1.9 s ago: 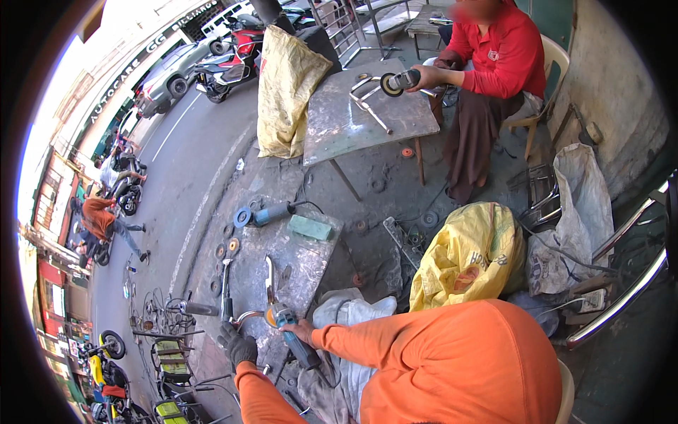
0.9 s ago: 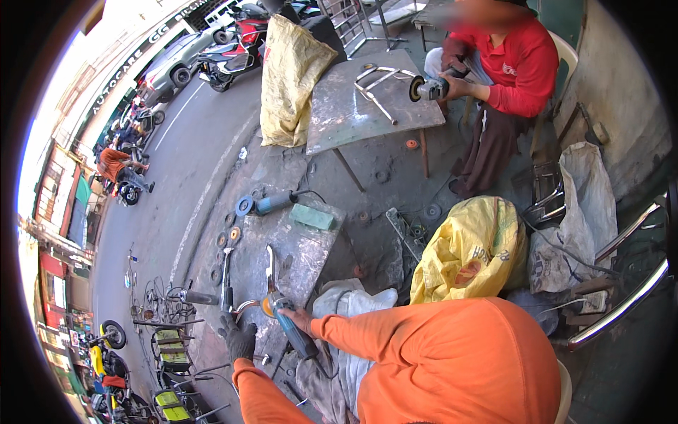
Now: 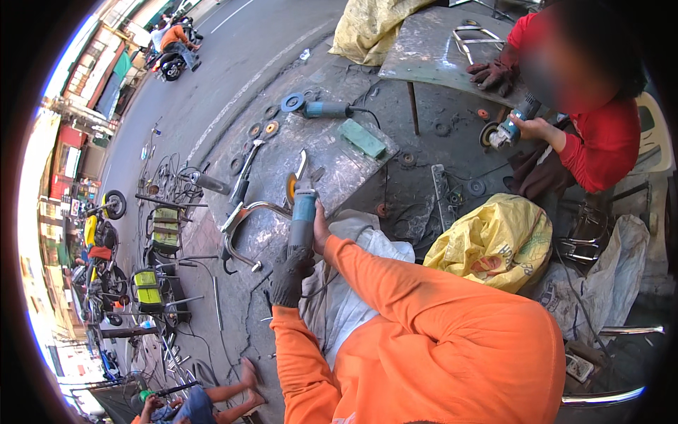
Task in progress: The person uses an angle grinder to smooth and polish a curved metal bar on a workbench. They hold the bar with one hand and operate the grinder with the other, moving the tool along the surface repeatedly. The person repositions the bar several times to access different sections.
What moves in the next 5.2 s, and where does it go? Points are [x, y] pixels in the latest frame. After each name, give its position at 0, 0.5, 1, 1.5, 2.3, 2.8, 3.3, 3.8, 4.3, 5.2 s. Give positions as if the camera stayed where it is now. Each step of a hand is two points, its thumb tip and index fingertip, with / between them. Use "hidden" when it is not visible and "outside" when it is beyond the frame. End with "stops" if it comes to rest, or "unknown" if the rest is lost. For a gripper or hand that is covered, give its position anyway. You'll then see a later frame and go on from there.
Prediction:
teal angle grinder with orange polishing disc: [302, 220] [328, 180] [337, 176] [339, 174] [332, 162] [330, 161] [332, 167] stops
left hand: [302, 248]/[304, 245] [310, 280]/[293, 269] [286, 308]/[279, 308] [294, 328]/[289, 326] [311, 279]/[306, 269] [301, 281]/[292, 273] [299, 264]/[300, 262] [314, 265]/[314, 261] stops
right hand: [315, 199]/[296, 210] [320, 183]/[321, 182] [332, 177]/[338, 178] [350, 191]/[368, 179] [336, 170]/[351, 179] [335, 175]/[353, 168] [326, 242]/[332, 232] [330, 236]/[336, 228] [325, 234]/[328, 222] [325, 223]/[333, 217]

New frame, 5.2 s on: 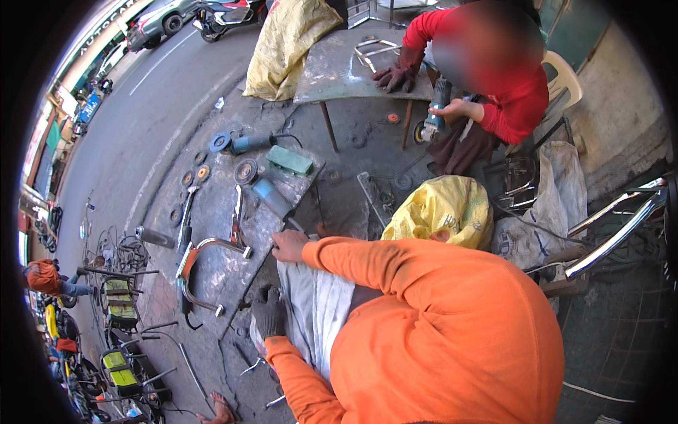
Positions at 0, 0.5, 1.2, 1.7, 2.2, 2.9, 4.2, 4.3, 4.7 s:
left hand: [274, 291]/[271, 287] [275, 291]/[272, 287] [248, 278]/[217, 277] [247, 273]/[228, 274] [258, 285]/[249, 284] [276, 292]/[268, 290] [272, 292]/[267, 290] [268, 292]/[264, 288] [277, 293]/[267, 286]

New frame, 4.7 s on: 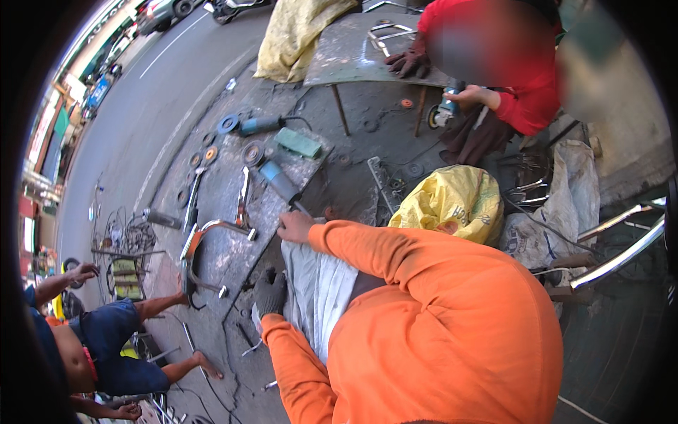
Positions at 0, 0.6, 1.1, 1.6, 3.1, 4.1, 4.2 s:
teal angle grinder with orange polishing disc: [274, 176] [274, 174] [291, 173] [291, 199] [314, 258] [286, 173] [286, 173]
left hand: [281, 276]/[271, 269] [279, 273]/[273, 269] [271, 265]/[268, 264] [307, 194]/[312, 198] [318, 365]/[314, 363] [273, 350]/[275, 354] [267, 346]/[270, 349]
right hand: [279, 230]/[284, 225] [289, 203]/[300, 182] [310, 189]/[322, 183] [331, 187]/[333, 191] [303, 247]/[307, 254] [240, 325]/[232, 319] [238, 323]/[230, 318]

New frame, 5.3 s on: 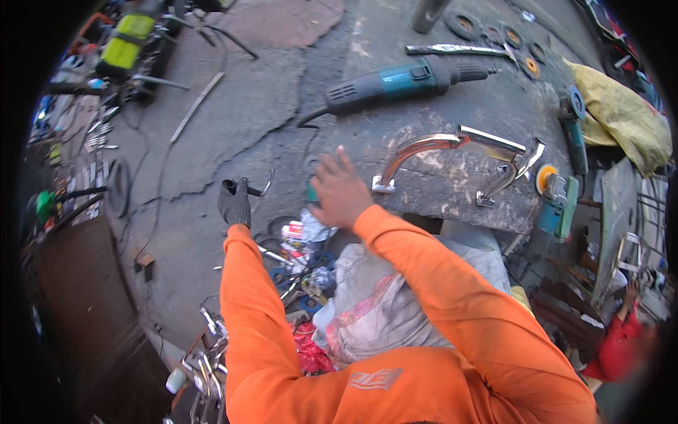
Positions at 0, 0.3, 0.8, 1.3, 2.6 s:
dark spanner and bent silver wrench: [252, 189] [213, 217] [422, 397] [565, 358] [543, 302]
left hand: [243, 182]/[236, 183] [196, 218]/[185, 208] [393, 343]/[379, 321] [600, 309]/[589, 297] [571, 258]/[567, 242]
right hand: [313, 210]/[318, 182] [312, 208]/[314, 186] [477, 295]/[492, 274] [491, 272]/[535, 244] [489, 281]/[496, 269]

